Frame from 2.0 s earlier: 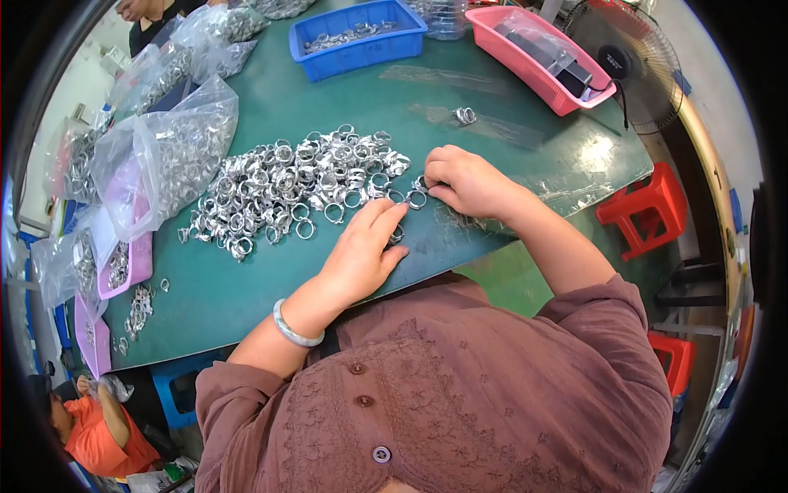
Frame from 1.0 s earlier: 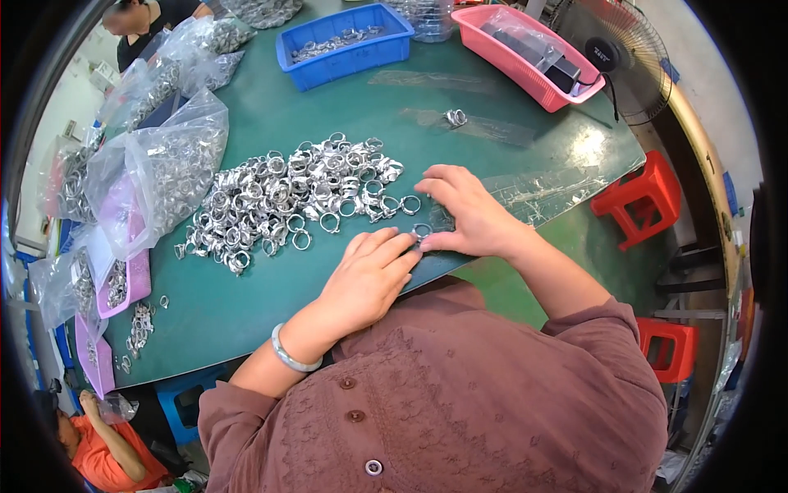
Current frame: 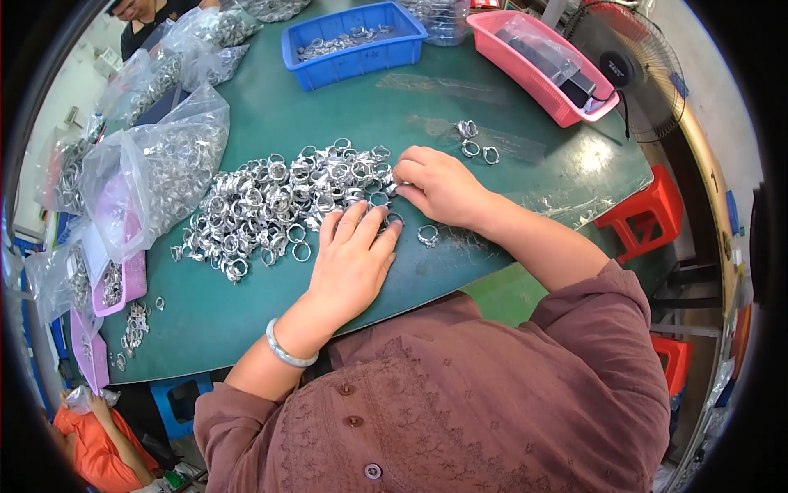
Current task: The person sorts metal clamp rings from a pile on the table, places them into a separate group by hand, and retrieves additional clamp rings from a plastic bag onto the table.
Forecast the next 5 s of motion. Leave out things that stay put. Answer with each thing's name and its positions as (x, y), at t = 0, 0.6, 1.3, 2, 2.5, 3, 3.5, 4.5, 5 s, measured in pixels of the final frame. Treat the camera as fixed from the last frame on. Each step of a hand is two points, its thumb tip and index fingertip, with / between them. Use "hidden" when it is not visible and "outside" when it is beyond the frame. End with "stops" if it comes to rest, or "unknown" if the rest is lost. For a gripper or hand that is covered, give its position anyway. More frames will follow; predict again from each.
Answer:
metal clamp ring: hidden hidden hidden hidden (375, 168) (405, 157) hidden hidden hidden
metal clamp ring: hidden (378, 200) (378, 200) (378, 200) (378, 200) (378, 200) (380, 178) hidden hidden
left hand: (389, 254)/(397, 225) (378, 255)/(386, 226) (365, 247)/(369, 225) (362, 243)/(364, 223) (356, 237)/(358, 220) (355, 236)/(356, 219) (351, 234)/(352, 217) unknown
right hand: (402, 194)/(401, 178) (473, 141)/(465, 136) (461, 152)/(449, 144) (430, 214)/(419, 195) (387, 173)/(381, 164) (412, 167)/(401, 158) (388, 184)/(371, 176) (400, 162)/(385, 150) (408, 213)/(396, 202)

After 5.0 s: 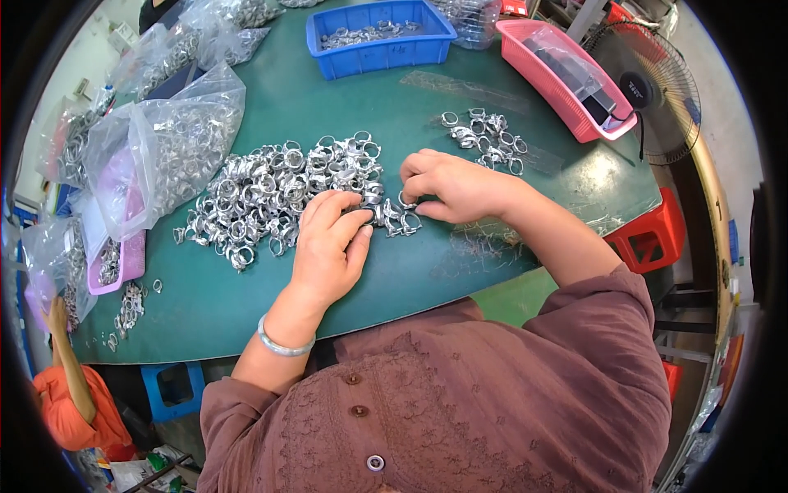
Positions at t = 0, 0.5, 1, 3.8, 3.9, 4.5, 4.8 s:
metal clamp ring: (406, 200) (450, 157) hidden hidden hidden hidden hidden
metal clamp ring: (394, 224) (394, 224) (410, 201) hidden hidden hidden hidden
left hand: (365, 230)/(367, 213) (362, 227)/(367, 213) (351, 220)/(356, 206) stops
right hand: (423, 214)/(412, 202) (461, 166)/(446, 156) (419, 210)/(413, 188) (458, 149)/(442, 138) (416, 163)/(402, 145) (451, 131)/(435, 125) (366, 146)/(350, 135)

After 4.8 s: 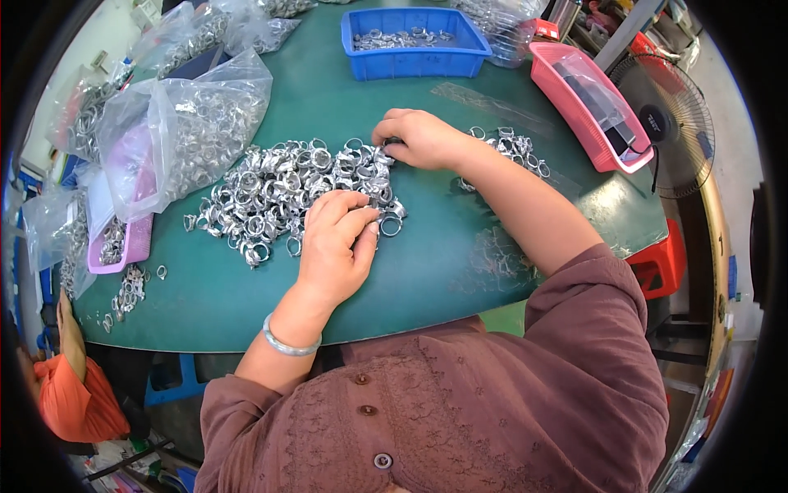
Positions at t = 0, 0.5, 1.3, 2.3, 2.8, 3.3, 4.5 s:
metal clamp ring: hidden hidden hidden hidden (388, 180) (418, 182) hidden
left hand: (368, 224)/(373, 213) (368, 226)/(373, 214) (370, 227)/(373, 216) (367, 224)/(370, 212) (382, 242)/(390, 230) (378, 240)/(383, 230) (360, 222)/(365, 214)
right hand: (390, 153)/(375, 140) (464, 138)/(450, 128) (427, 175)/(400, 156) (452, 178)/(434, 168) (393, 193)/(383, 173) (441, 182)/(416, 171) (392, 236)/(394, 204)

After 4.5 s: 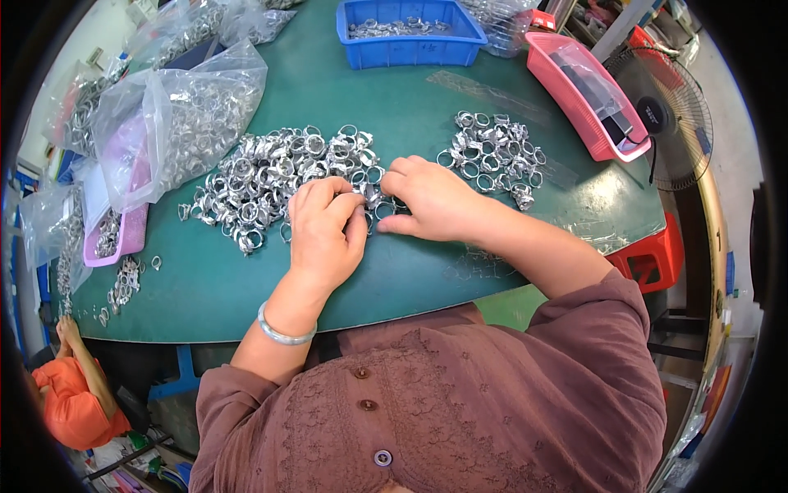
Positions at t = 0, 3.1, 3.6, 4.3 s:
right hand: (389, 223)/(391, 191) (413, 130)/(389, 124) (388, 148)/(364, 125) (387, 202)/(368, 186)

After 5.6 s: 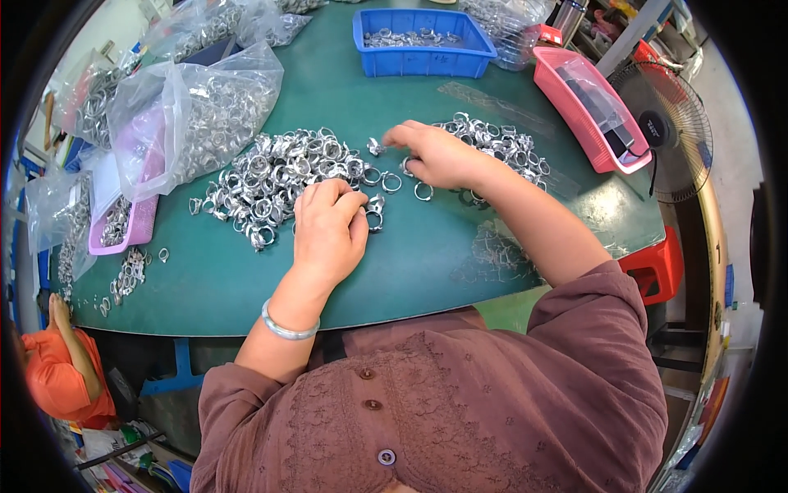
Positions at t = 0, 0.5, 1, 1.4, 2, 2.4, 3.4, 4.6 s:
metal clamp ring: hidden hidden hidden hidden (359, 168) (428, 158) hidden hidden
left hand: (357, 211)/(362, 200) (357, 209)/(362, 200) (353, 204)/(360, 197) (338, 194)/(343, 187) (338, 197)/(343, 190) (342, 198)/(347, 191) (339, 197)/(343, 189) (353, 215)/(355, 193)
right hand: (415, 163)/(392, 150) (460, 159)/(434, 151) (439, 179)/(433, 173) (375, 234)/(376, 194) (376, 181)/(362, 160) (438, 157)/(425, 150) (402, 198)/(396, 180) (391, 190)/(378, 170)

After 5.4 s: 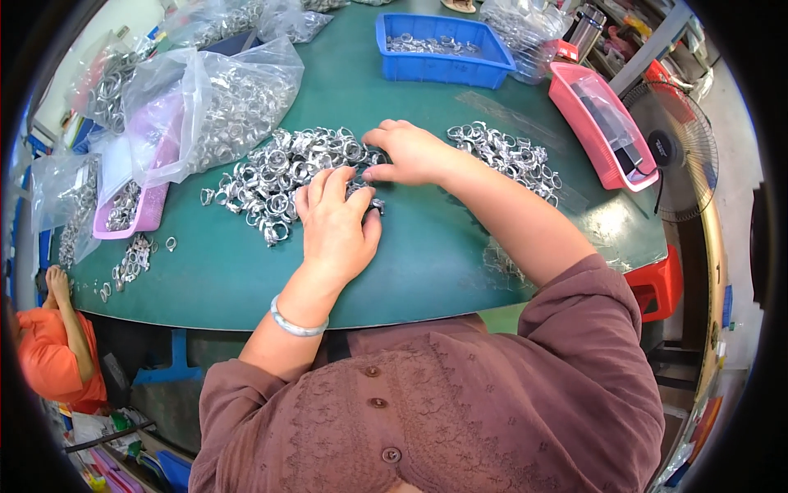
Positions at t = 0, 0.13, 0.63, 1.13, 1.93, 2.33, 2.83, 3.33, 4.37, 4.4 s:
metal clamp ring: hidden hidden hidden hidden (362, 155) (373, 166) (423, 149) stops
left hand: (369, 213)/(369, 192) (370, 214)/(371, 193) (368, 214)/(370, 193) (369, 217)/(370, 202) (368, 217)/(368, 205) (367, 216)/(367, 205) (369, 218)/(375, 202) (321, 232)/(329, 215) (322, 268)/(327, 250) (321, 268)/(326, 250)
right hand: (371, 171)/(370, 143) (389, 163)/(385, 151) (455, 149)/(449, 140) (386, 178)/(354, 141) (410, 174)/(405, 147) (381, 177)/(372, 160) (453, 162)/(434, 146) (394, 215)/(386, 197) (405, 217)/(398, 207) (403, 222)/(397, 214)

